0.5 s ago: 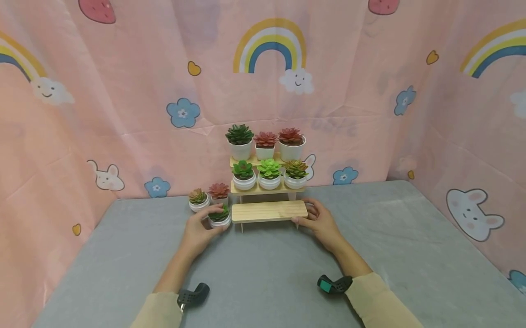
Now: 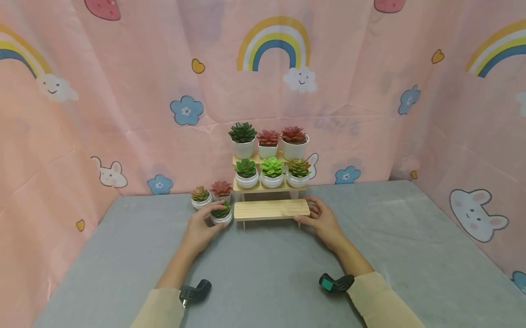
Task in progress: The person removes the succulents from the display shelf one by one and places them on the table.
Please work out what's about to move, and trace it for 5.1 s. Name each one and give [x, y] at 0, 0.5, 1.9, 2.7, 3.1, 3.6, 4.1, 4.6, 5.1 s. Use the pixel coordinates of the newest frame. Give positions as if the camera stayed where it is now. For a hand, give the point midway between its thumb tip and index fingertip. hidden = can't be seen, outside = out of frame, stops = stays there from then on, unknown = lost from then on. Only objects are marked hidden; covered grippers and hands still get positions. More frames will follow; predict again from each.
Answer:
broad-leaf green succulent in round white pot: [246, 173] [246, 173] [247, 174] [244, 176] [234, 181] [205, 191] [193, 205] [196, 214] [197, 218]
left hand: [235, 215] [236, 209] [261, 172] [259, 175] [249, 180] [220, 190] [207, 203] [210, 211] [211, 216]

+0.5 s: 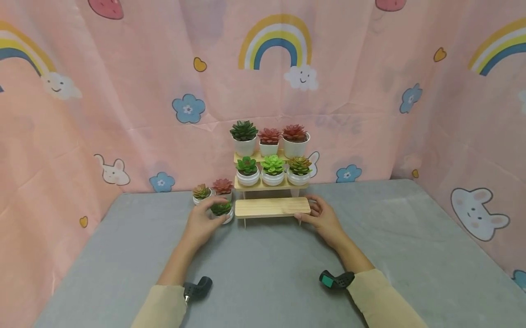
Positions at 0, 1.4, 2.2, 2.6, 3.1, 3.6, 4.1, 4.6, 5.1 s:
broad-leaf green succulent in round white pot: [247, 171] [248, 172] [245, 174] [235, 179] [207, 189] [194, 202] [197, 211] stops
left hand: [237, 207] [262, 170] [260, 173] [250, 178] [221, 188] [208, 201] [211, 209] [212, 214] [209, 214]

